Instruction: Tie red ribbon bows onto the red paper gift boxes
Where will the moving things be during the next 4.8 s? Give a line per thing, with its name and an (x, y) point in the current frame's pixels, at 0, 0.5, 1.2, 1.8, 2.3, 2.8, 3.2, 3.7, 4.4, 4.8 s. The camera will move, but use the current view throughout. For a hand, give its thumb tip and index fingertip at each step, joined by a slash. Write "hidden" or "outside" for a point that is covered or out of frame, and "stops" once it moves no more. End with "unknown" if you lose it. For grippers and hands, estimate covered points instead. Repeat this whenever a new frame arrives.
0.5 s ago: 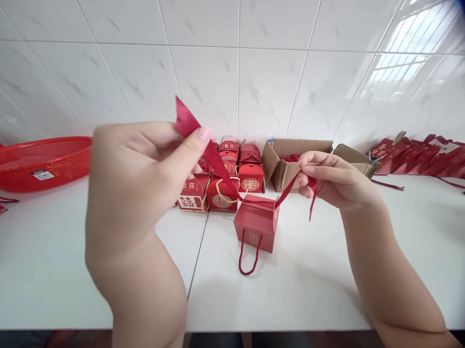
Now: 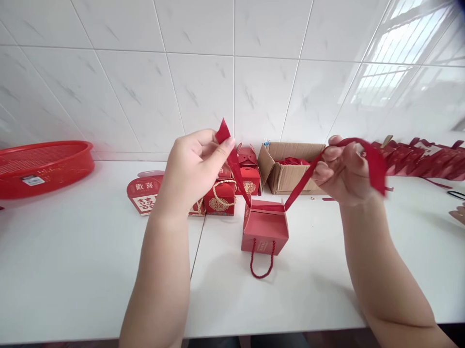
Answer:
red paper gift box with cord handle: (265, 228) (251, 228) (253, 228) (273, 231) (278, 250) (285, 251) (280, 256) stops
red satin ribbon: (267, 208) (251, 208) (253, 206) (273, 210) (277, 222) (286, 222) (280, 218) (278, 222) stops
left hand: (242, 140)/(230, 155) (211, 138)/(210, 157) (182, 114)/(182, 130) (186, 118)/(182, 128) (203, 112)/(194, 123) (266, 99)/(252, 103) (245, 94)/(233, 117) (232, 107)/(222, 131) (227, 92)/(216, 131) (250, 102)/(228, 135)
right hand: (336, 139)/(318, 150) (312, 157)/(306, 165) (335, 140)/(331, 153) (369, 133)/(368, 155) (355, 133)/(353, 141) (342, 123)/(332, 129) (330, 127)/(339, 130) (330, 133)/(345, 140) (330, 137)/(343, 142) (330, 138)/(342, 141)

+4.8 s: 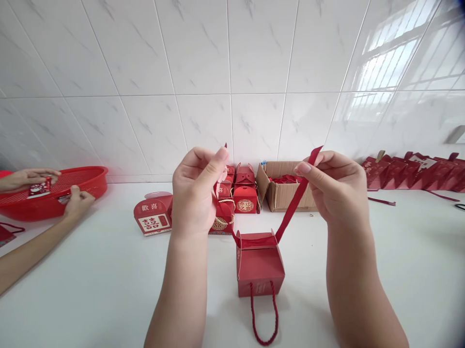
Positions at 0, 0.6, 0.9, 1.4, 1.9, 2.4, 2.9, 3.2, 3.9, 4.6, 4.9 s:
left hand: (228, 149)/(216, 170) (217, 147)/(217, 157) (221, 148)/(219, 158) (223, 148)/(221, 157) (227, 148)/(225, 158) (226, 148)/(225, 157) (255, 161)/(249, 168) (284, 180)/(274, 181) (274, 176)/(270, 179) (257, 181)/(255, 197) (251, 198)/(257, 202)
right hand: (299, 166)/(311, 169) (303, 162)/(305, 162) (303, 164)/(313, 162) (306, 164)/(331, 166) (305, 164)/(331, 167) (303, 167)/(329, 167) (288, 172)/(299, 161) (271, 182)/(261, 182) (270, 179)/(267, 185) (271, 195)/(261, 202) (271, 192)/(260, 200)

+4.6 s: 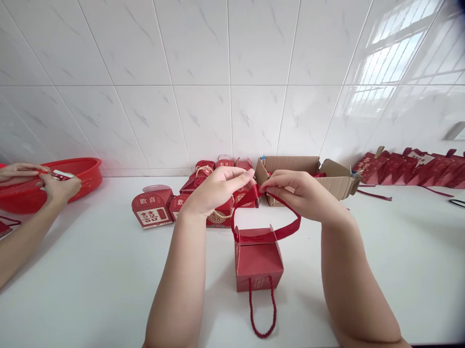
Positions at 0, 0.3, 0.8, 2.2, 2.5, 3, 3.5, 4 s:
left hand: (256, 173)/(254, 189) (249, 191)/(255, 195) (248, 196)/(251, 190) (199, 216)/(194, 204) (195, 225)/(184, 217) (188, 250)/(178, 227) (173, 260)/(171, 234) (194, 247)/(191, 232)
right hand: (270, 188)/(260, 195) (270, 185)/(259, 193) (269, 186)/(255, 191) (310, 219)/(303, 218) (320, 228)/(313, 227) (318, 251)/(315, 253) (339, 260)/(338, 266) (327, 245)/(322, 232)

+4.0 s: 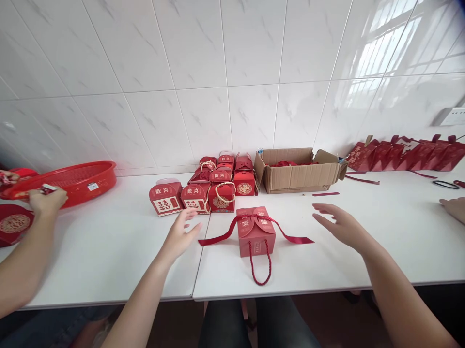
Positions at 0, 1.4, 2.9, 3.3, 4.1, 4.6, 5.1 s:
left hand: (204, 223)/(200, 213) (237, 207)/(235, 219) unknown
right hand: (312, 217)/(310, 208) (265, 214)/(271, 220) (265, 214)/(266, 213) (270, 213)/(271, 211) (283, 215)/(273, 214) (266, 215)/(259, 209) (254, 216)/(251, 217)

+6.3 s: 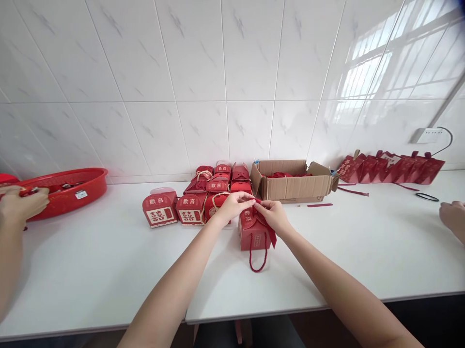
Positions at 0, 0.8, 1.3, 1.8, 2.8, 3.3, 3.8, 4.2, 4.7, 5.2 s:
red paper gift box with cord handle: (255, 229) (263, 221) (262, 223) (262, 223) (256, 226) stops
red satin ribbon: (257, 208) (269, 205) (266, 207) (265, 207) (262, 211) (260, 211) stops
left hand: (257, 201)/(255, 200) (263, 201)/(264, 199) (264, 204)/(263, 195) (261, 203)/(266, 194) (260, 210)/(260, 213) (252, 212)/(259, 211) (252, 211)/(257, 209) (251, 210)/(253, 206) (249, 208)/(254, 203) (250, 213)/(252, 211)
right hand: (253, 201)/(265, 215) (267, 199)/(272, 198) (264, 202)/(263, 206) (263, 205)/(260, 210) (261, 203)/(258, 213) (271, 209)/(272, 205) (258, 200)/(260, 203) (262, 210)/(258, 208) (269, 214)/(253, 220) (270, 211)/(254, 209)

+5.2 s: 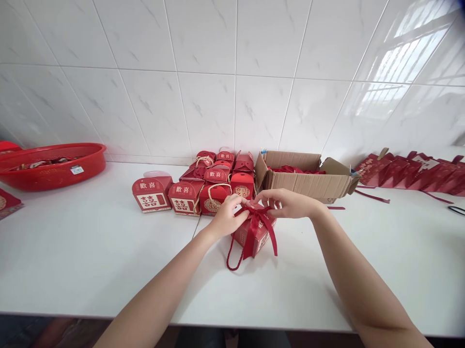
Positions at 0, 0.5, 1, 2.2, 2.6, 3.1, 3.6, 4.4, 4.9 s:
left hand: (247, 211)/(251, 210) (253, 209)/(250, 215) (255, 211)/(248, 215) (256, 215)/(247, 213) (250, 199)/(248, 211) (251, 207)/(241, 215) (256, 213)/(239, 217) (254, 208)/(248, 211) (257, 215)/(242, 218)
right hand: (271, 213)/(253, 208) (269, 218)/(270, 214) (267, 219)/(271, 217) (261, 213)/(264, 212) (253, 209)/(271, 211) (255, 217)/(274, 215) (258, 217)/(268, 212) (258, 223)/(265, 214) (258, 208)/(268, 215)

